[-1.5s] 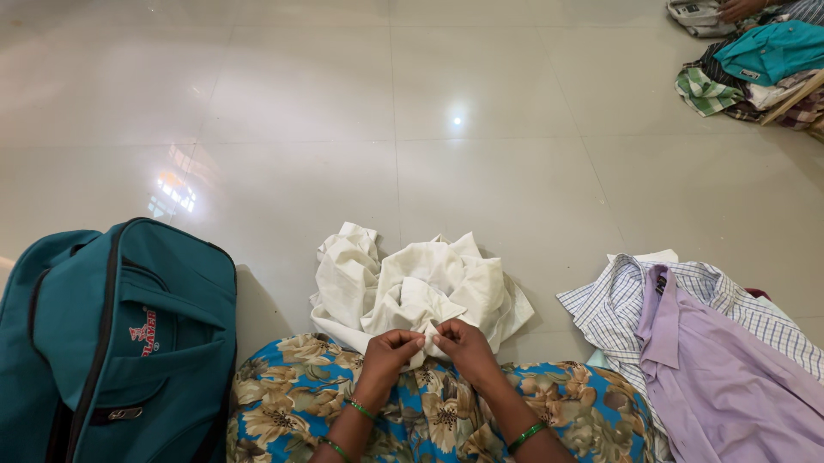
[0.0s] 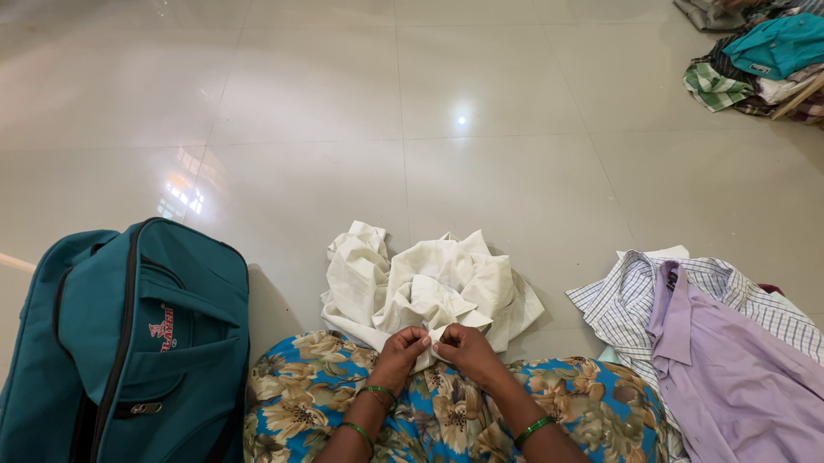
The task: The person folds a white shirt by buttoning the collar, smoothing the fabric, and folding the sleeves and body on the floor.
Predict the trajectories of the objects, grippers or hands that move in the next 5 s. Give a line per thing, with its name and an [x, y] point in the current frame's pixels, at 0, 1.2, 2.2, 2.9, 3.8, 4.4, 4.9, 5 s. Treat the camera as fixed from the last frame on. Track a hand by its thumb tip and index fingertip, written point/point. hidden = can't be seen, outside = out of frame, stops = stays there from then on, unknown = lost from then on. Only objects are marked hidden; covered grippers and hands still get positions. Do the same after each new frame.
right hand: [435, 347]/[440, 349] [442, 334]/[451, 327] [436, 337]/[442, 334] stops

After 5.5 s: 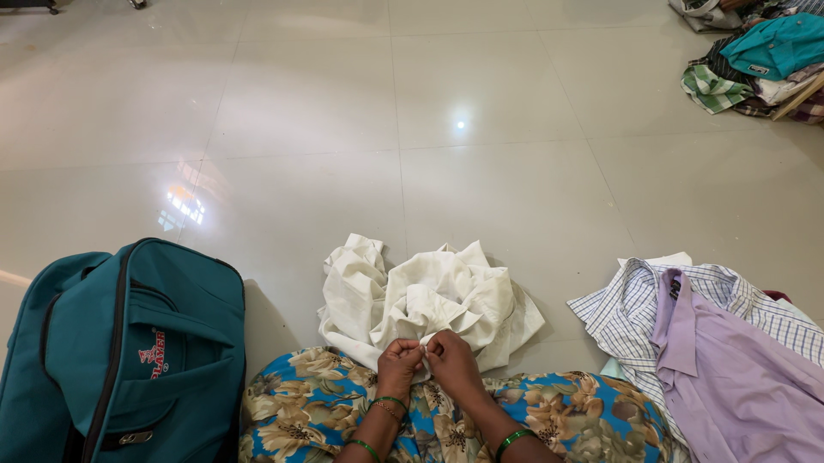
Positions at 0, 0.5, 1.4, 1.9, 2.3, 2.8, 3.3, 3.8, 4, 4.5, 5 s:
left hand: [423, 346]/[419, 344] [425, 348]/[421, 345] [422, 347]/[420, 339] [427, 350]/[422, 333] [433, 358]/[431, 341] [433, 352]/[430, 341] [412, 334]/[411, 328] [408, 329]/[409, 316] [414, 330]/[412, 316] [416, 334]/[413, 329] [414, 335]/[412, 332]
right hand: [428, 353]/[433, 349] [430, 349]/[436, 346] [428, 347]/[429, 339] [431, 344]/[432, 340] [453, 339]/[447, 311] [476, 294]/[474, 271] [464, 310]/[463, 297] [454, 314]/[455, 301] [449, 318]/[448, 298] [442, 326]/[442, 322] [437, 331]/[438, 325]

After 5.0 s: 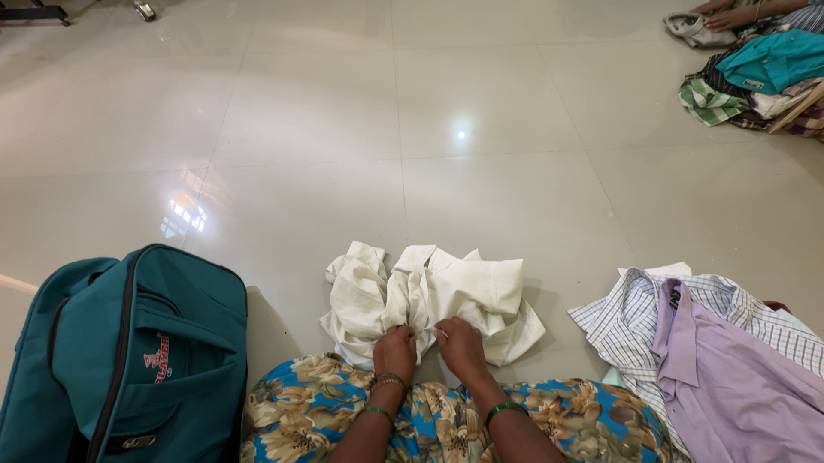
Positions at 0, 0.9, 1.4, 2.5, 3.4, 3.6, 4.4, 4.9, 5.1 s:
left hand: [413, 338]/[411, 335] [427, 348]/[427, 351] [427, 346]/[426, 350] [423, 344]/[424, 346] [421, 345]/[420, 342] stops

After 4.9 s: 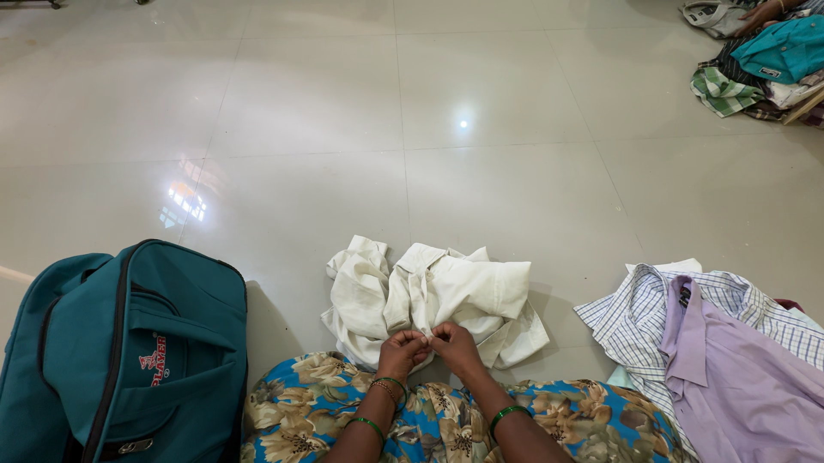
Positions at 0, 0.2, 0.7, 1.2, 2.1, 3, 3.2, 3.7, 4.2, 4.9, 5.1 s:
left hand: [423, 337]/[421, 336] [423, 338]/[421, 336] [425, 341]/[425, 337] [421, 333]/[420, 333] [407, 310]/[396, 303] [408, 328]/[407, 322] [411, 325]/[410, 314] [411, 326]/[413, 312] [411, 328]/[409, 326] stops
right hand: [431, 338]/[432, 337] [433, 339]/[430, 339] [428, 343]/[433, 340] [425, 339]/[431, 339] [442, 338]/[439, 328] [441, 331]/[443, 312] [431, 334]/[432, 314] [423, 335]/[420, 317] [430, 329]/[428, 317] [434, 323]/[434, 308] [432, 334]/[435, 305]

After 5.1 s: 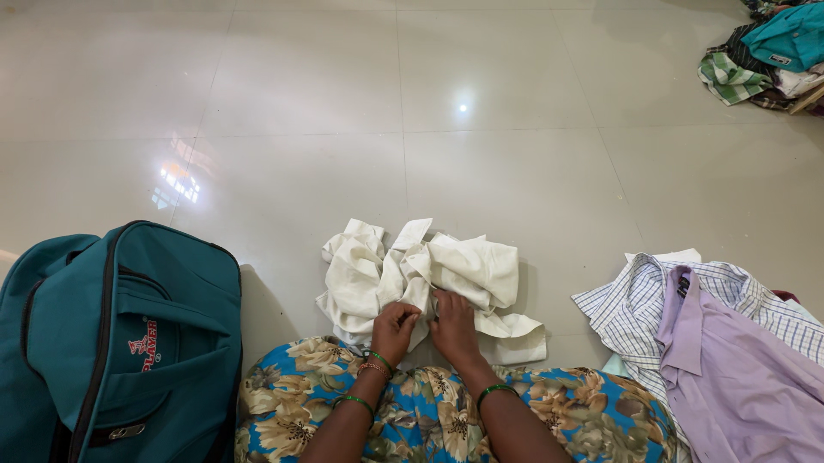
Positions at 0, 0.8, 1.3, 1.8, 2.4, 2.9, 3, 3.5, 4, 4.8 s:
right hand: [432, 321]/[436, 293] [440, 303]/[440, 306] [438, 308]/[435, 304] [439, 313]/[439, 312] [429, 317]/[431, 315] [429, 316]/[428, 317] [428, 316]/[427, 317] [428, 319]/[434, 314] [427, 320]/[431, 317] [428, 317]/[426, 317]

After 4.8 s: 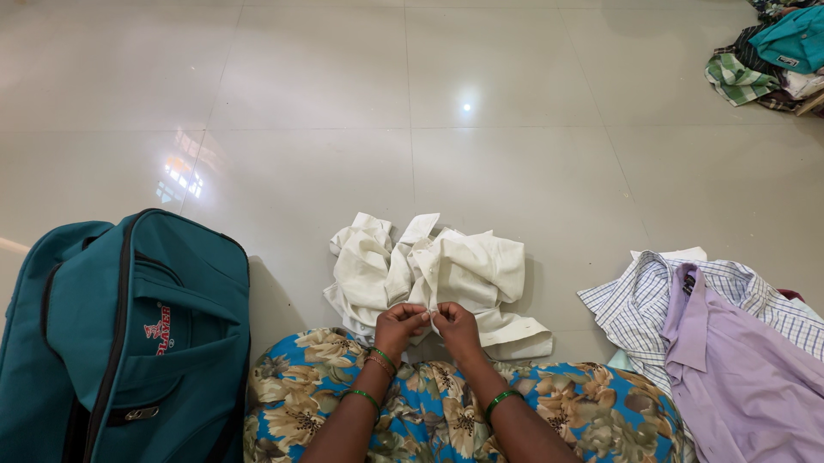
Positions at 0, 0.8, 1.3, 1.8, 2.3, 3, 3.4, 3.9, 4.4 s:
left hand: [425, 314]/[424, 311] [422, 310]/[421, 306] [424, 314]/[424, 309] [426, 314]/[427, 312] [421, 311]/[419, 309] [424, 259]/[417, 253] [405, 280]/[404, 274] [399, 299]/[400, 291] [402, 302]/[404, 299]
right hand: [432, 313]/[430, 313] [429, 314]/[430, 315] [430, 319]/[429, 318] [426, 315]/[434, 319] [429, 314]/[431, 315] [447, 299]/[449, 292] [450, 299]/[454, 295] [448, 306]/[446, 305] [438, 314]/[441, 310]

